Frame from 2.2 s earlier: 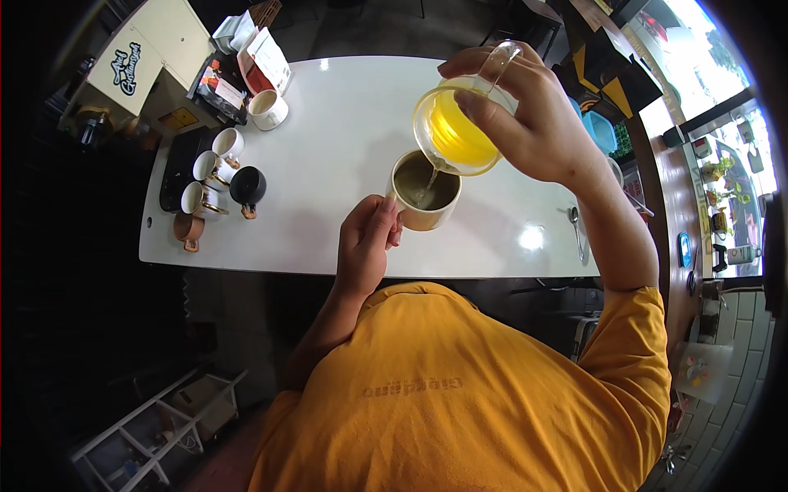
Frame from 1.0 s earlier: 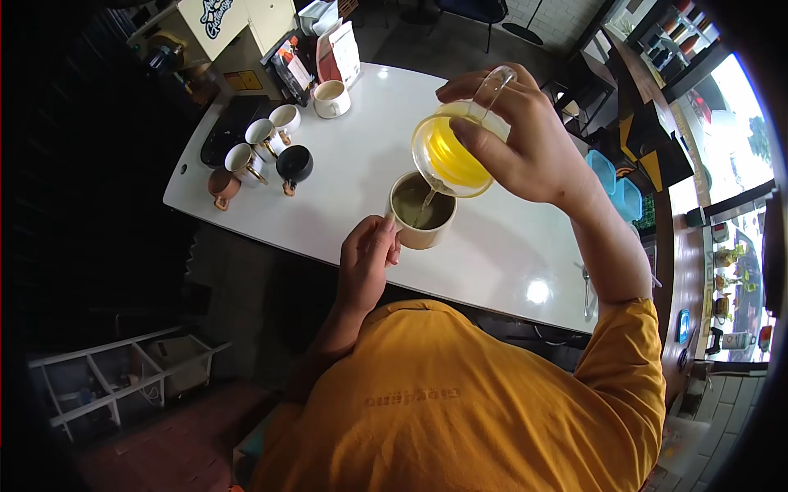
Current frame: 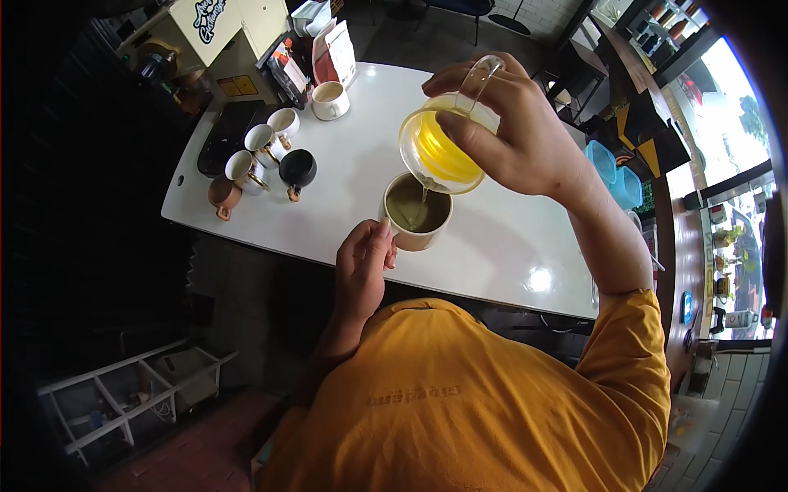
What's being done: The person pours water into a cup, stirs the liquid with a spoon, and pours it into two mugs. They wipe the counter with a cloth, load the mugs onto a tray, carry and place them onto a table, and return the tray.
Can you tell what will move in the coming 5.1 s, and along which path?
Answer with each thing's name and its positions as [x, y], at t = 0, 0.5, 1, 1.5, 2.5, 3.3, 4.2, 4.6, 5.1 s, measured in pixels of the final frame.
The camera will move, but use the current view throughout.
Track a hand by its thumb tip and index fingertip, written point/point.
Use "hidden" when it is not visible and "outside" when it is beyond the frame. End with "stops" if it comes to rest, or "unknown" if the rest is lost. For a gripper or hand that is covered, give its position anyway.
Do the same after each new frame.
clear glass pitcher: [448, 144] [455, 130] [475, 123] [494, 123] [512, 133] [524, 139] [530, 138] [532, 137] [538, 141]
off-white mug with darker interior: [416, 212] [428, 202] [438, 193] hidden hidden hidden [479, 200] [483, 199] [485, 197]
right hand: [452, 121]/[448, 100] [462, 105]/[454, 86] [481, 101]/[475, 84] [502, 99]/[490, 82] [521, 110]/[509, 88] [535, 117]/[525, 96] [541, 118]/[529, 104] [542, 118]/[534, 99] [549, 124]/[540, 104]

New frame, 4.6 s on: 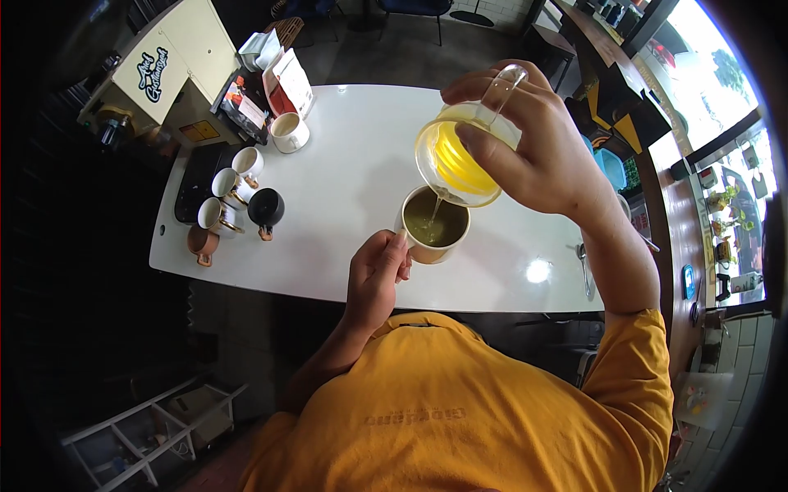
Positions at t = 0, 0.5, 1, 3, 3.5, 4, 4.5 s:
clear glass pitcher: [465, 155] [475, 157] [479, 159] [491, 162] [498, 172] [500, 184] [498, 192]
off-white mug with darker interior: [435, 224] [436, 222] [438, 224] [450, 220] [457, 225] [460, 232] [452, 243]
left hand: [398, 237]/[401, 263] [399, 235]/[404, 260] [401, 237]/[405, 261] [417, 234]/[420, 257] [426, 239]/[429, 262] [429, 249]/[433, 271] [421, 254]/[423, 278]
right hand: [470, 133]/[465, 108] [481, 137]/[474, 112] [485, 138]/[479, 118] [495, 151]/[495, 130] [505, 159]/[504, 134] [508, 168]/[499, 139] [508, 175]/[500, 139]

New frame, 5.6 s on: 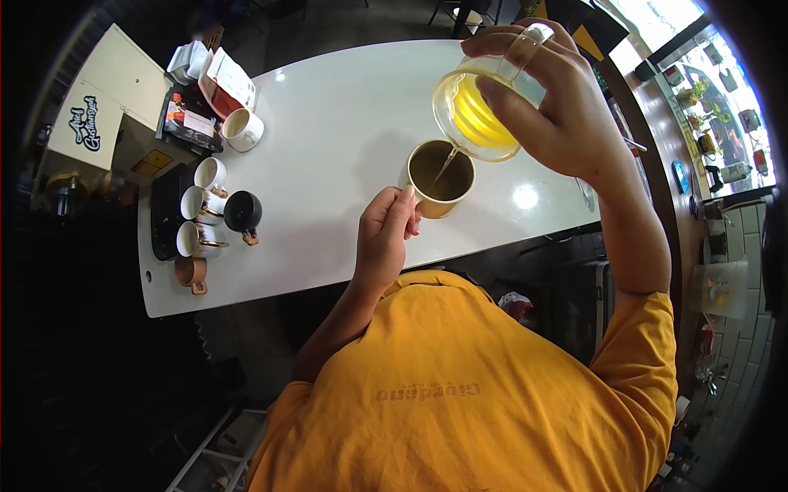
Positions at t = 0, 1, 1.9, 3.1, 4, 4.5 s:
clear glass pitcher: [485, 109] [533, 107] [563, 169] [551, 178] [527, 90] [503, 72]
off-white mug with darker interior: hidden [434, 162] [392, 135] [384, 134] stops
cream ceramic mug: [243, 129] [243, 129] [243, 129] [243, 127] [404, 136] [449, 150]
right hand: [496, 84]/[477, 47] [562, 81]/[543, 70] [593, 153]/[578, 139] [581, 163]/[565, 148] [557, 64]/[529, 49] [516, 47]/[486, 23]

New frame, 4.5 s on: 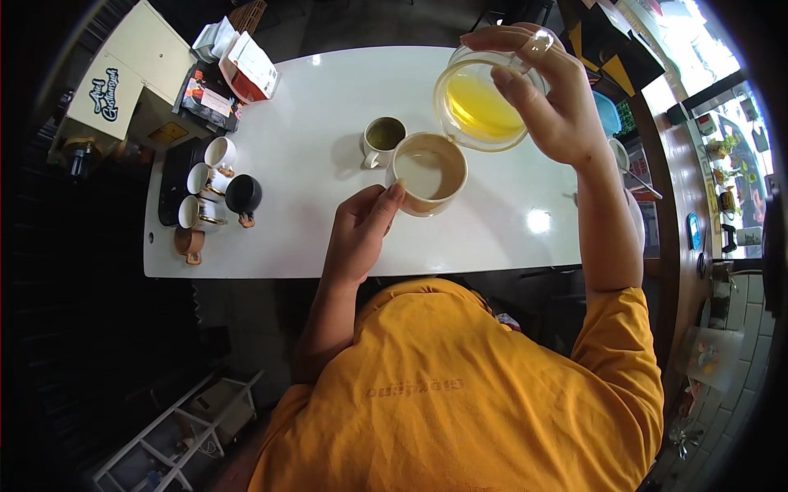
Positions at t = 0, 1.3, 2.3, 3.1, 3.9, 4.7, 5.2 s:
clear glass pitcher: [488, 98] [470, 105] [480, 109] [490, 112] [493, 113] [503, 118] [505, 126]
cream ceramic mug: [427, 173] [426, 171] [439, 177] [444, 179] [448, 177] [457, 180] [459, 182]
left hand: [396, 188]/[403, 211] [398, 183]/[400, 210] [409, 186]/[408, 214] [415, 185]/[409, 222] [417, 187]/[413, 215] [426, 187]/[417, 218] [430, 189]/[422, 222]
right hand: [505, 71]/[478, 42] [476, 83]/[459, 54] [486, 102]/[472, 65] [497, 106]/[486, 61] [499, 112]/[489, 62] [513, 115]/[502, 64] [514, 122]/[505, 72]

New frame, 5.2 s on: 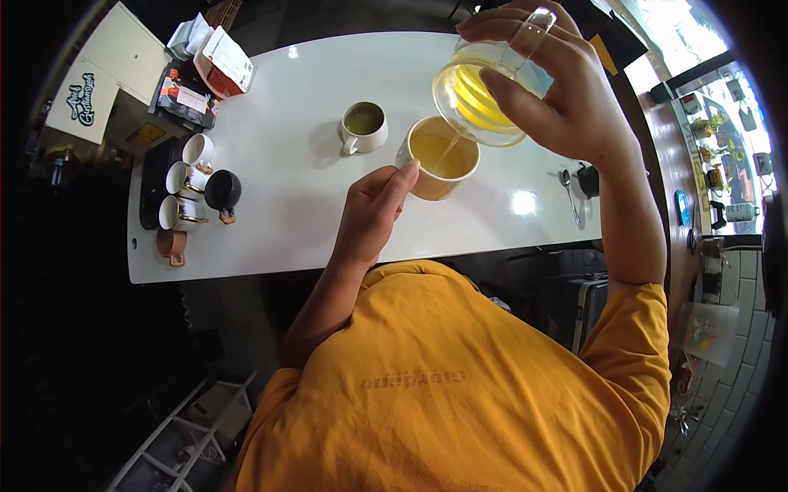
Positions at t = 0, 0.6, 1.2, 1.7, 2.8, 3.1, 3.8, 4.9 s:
right hand: [496, 88]/[485, 39] [498, 92]/[481, 40] [501, 92]/[487, 42] [496, 97]/[486, 49] [488, 101]/[478, 56] [487, 99]/[474, 56] [488, 92]/[482, 55] [479, 95]/[472, 58]

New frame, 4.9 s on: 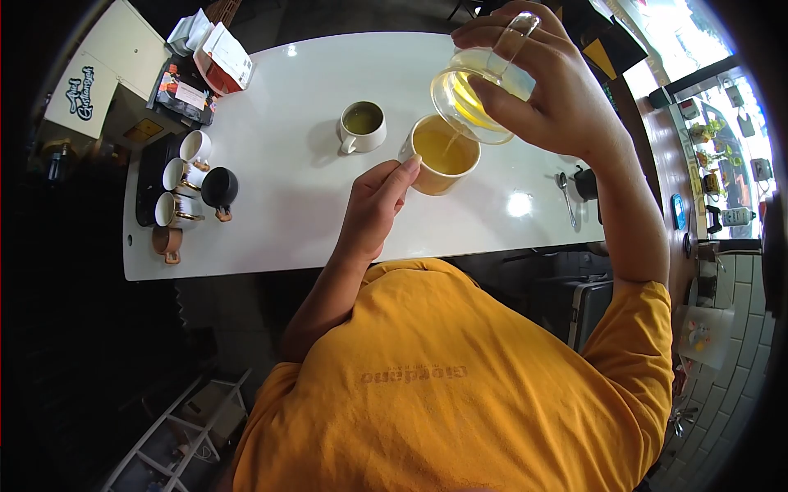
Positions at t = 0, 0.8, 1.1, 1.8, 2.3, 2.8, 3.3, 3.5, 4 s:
clear glass pitcher: [481, 95] [459, 102] [436, 104] [375, 108] [355, 109] [368, 103] [396, 106] [410, 106] [433, 114]
cream ceramic mug: [443, 154] [423, 158] [409, 160] [374, 165] [364, 164] [371, 164] [390, 165] [397, 166] [414, 170]
left hand: [412, 162]/[410, 194] [392, 171]/[385, 200] unknown
right hand: [483, 98]/[476, 60] [456, 96]/[457, 60] [432, 101]/[432, 60] [364, 107]/[374, 62] [344, 111]/[348, 63] [360, 106]/[359, 60] [386, 107]/[386, 61] [405, 109]/[399, 61] [428, 117]/[423, 71]

